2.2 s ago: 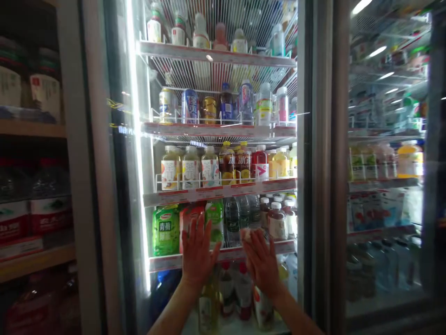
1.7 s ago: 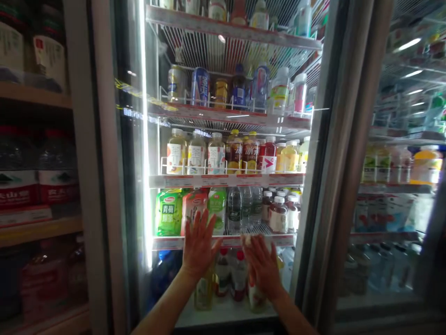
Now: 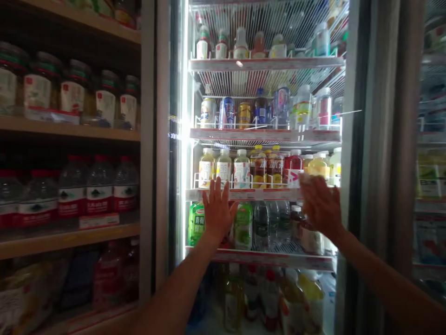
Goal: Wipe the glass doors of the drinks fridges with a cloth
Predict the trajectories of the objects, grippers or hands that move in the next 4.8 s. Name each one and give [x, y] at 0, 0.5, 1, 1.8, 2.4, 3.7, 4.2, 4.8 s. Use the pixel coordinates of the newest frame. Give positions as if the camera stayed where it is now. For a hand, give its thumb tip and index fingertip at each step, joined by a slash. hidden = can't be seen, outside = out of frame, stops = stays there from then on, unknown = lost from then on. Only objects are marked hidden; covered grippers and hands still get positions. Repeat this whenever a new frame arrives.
small white cloth: [305, 181] [344, 152] [318, 128] [349, 117] [271, 117] [184, 127] [195, 127] [238, 162]
left hand: [237, 200]/[228, 181] [234, 200]/[228, 181] [228, 169]/[218, 150] [228, 159]/[220, 140] [224, 154]/[221, 140] [202, 136]/[199, 123] [216, 147]/[214, 130] [238, 181]/[248, 172]
right hand: [306, 198]/[300, 180] [324, 169]/[331, 151] [311, 151]/[312, 134] [333, 134]/[337, 119] [273, 139]/[267, 121] [296, 154]/[304, 135] [297, 154]/[303, 135] [293, 156]/[302, 138]

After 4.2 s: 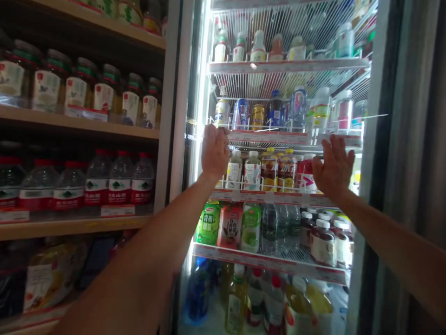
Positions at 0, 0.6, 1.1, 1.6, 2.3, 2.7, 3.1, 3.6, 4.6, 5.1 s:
small white cloth: [212, 129] [251, 166] [258, 195] [250, 236] [210, 194] [244, 170] [282, 172] [337, 150] [302, 221] [250, 200]
left hand: [230, 149]/[229, 133] [251, 184]/[261, 176] [249, 210]/[262, 204] [236, 247]/[251, 246] [208, 219]/[220, 210] [246, 198]/[256, 186] [276, 194]/[291, 186] [336, 168]/[346, 156] [292, 249]/[310, 244] [248, 227]/[262, 220]
right hand: [313, 160]/[321, 141] [309, 162]/[319, 144] [308, 166]/[316, 148] [291, 191]/[289, 172] [290, 190]/[291, 172] [302, 207]/[300, 188] [333, 231]/[327, 211] [404, 246]/[404, 221] [345, 289]/[340, 262] [299, 256]/[291, 235]

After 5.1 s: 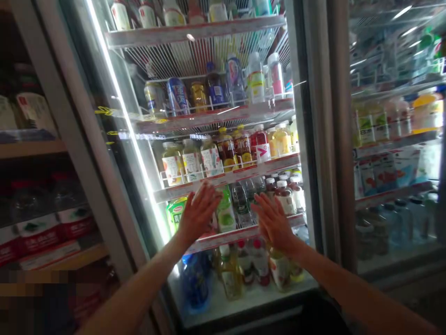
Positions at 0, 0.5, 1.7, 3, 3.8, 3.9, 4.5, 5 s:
small white cloth: [208, 189] [156, 192] [108, 129] [215, 85] [260, 58] [197, 73] [162, 111] [160, 120]
left hand: [213, 214]/[223, 203] [172, 208]/[174, 192] [136, 140]/[126, 122] [153, 134]/[126, 116] [155, 141]/[131, 118] stops
right hand: [261, 222]/[249, 207] [238, 196]/[227, 183] [237, 199]/[227, 185] [231, 103]/[227, 83] [255, 72]/[251, 56] [206, 96]/[194, 79] [183, 125]/[162, 114] [180, 132]/[156, 121]

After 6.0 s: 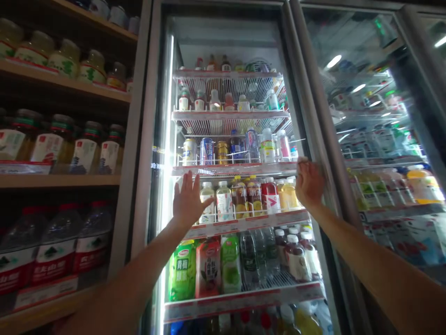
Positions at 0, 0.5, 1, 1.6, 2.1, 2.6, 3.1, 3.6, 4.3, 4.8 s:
small white cloth: [303, 165] [290, 174] [281, 187] [233, 242] [230, 217] [216, 207] [212, 197] [221, 211] [172, 184] [189, 150]
left hand: [211, 197]/[197, 176] [214, 205]/[201, 184] [220, 223]/[208, 202] [221, 243]/[213, 219] [211, 243]/[209, 224] [208, 248]/[207, 228] [235, 211]/[228, 196] [224, 233]/[229, 218] [188, 204]/[188, 187] [196, 162]/[199, 153]
right hand: [295, 175]/[294, 163] [283, 187]/[283, 173] [280, 206]/[278, 189] [248, 250]/[229, 243] [239, 232]/[225, 219] [224, 226]/[211, 214] [232, 226]/[227, 204] [256, 208]/[254, 193] [257, 207]/[253, 191] [229, 157]/[227, 144]

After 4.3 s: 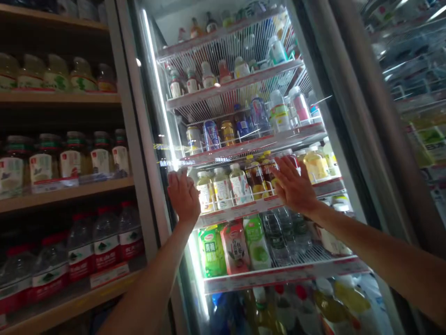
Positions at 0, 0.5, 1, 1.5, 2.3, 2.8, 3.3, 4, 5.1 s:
small white cloth: [178, 174] [187, 135] [199, 111] [161, 71] [149, 35] [142, 20] [155, 8] [206, 9] [191, 10]
left hand: [199, 191]/[195, 174] [197, 147]/[199, 135] [199, 123]/[202, 112] [179, 84]/[179, 74] [169, 44]/[166, 36] [163, 25]/[159, 19] [171, 12]/[165, 3] [219, 17]/[213, 10] [200, 32]/[185, 10]
right hand: [275, 183]/[267, 166] [233, 133]/[228, 119] [222, 97]/[220, 83] [218, 79]/[212, 59] [221, 44]/[215, 24] [231, 28]/[231, 16] [241, 15]/outside [246, 14]/outside [198, 25]/[193, 21]

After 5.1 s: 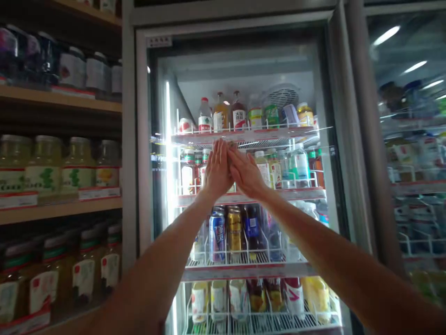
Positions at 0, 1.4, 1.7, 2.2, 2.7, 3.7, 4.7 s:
small white cloth: [229, 147] [292, 161] [289, 171] [266, 195] [247, 207] [324, 187] [277, 200]
left hand: [233, 168]/[221, 144] [207, 193]/[196, 174] [206, 198]/[197, 178] stops
right hand: [234, 169]/[228, 153] [287, 180]/[284, 164] [284, 190]/[284, 172] [279, 213]/[269, 197] [262, 226]/[249, 210] [312, 205]/[315, 187] [279, 224]/[274, 204]

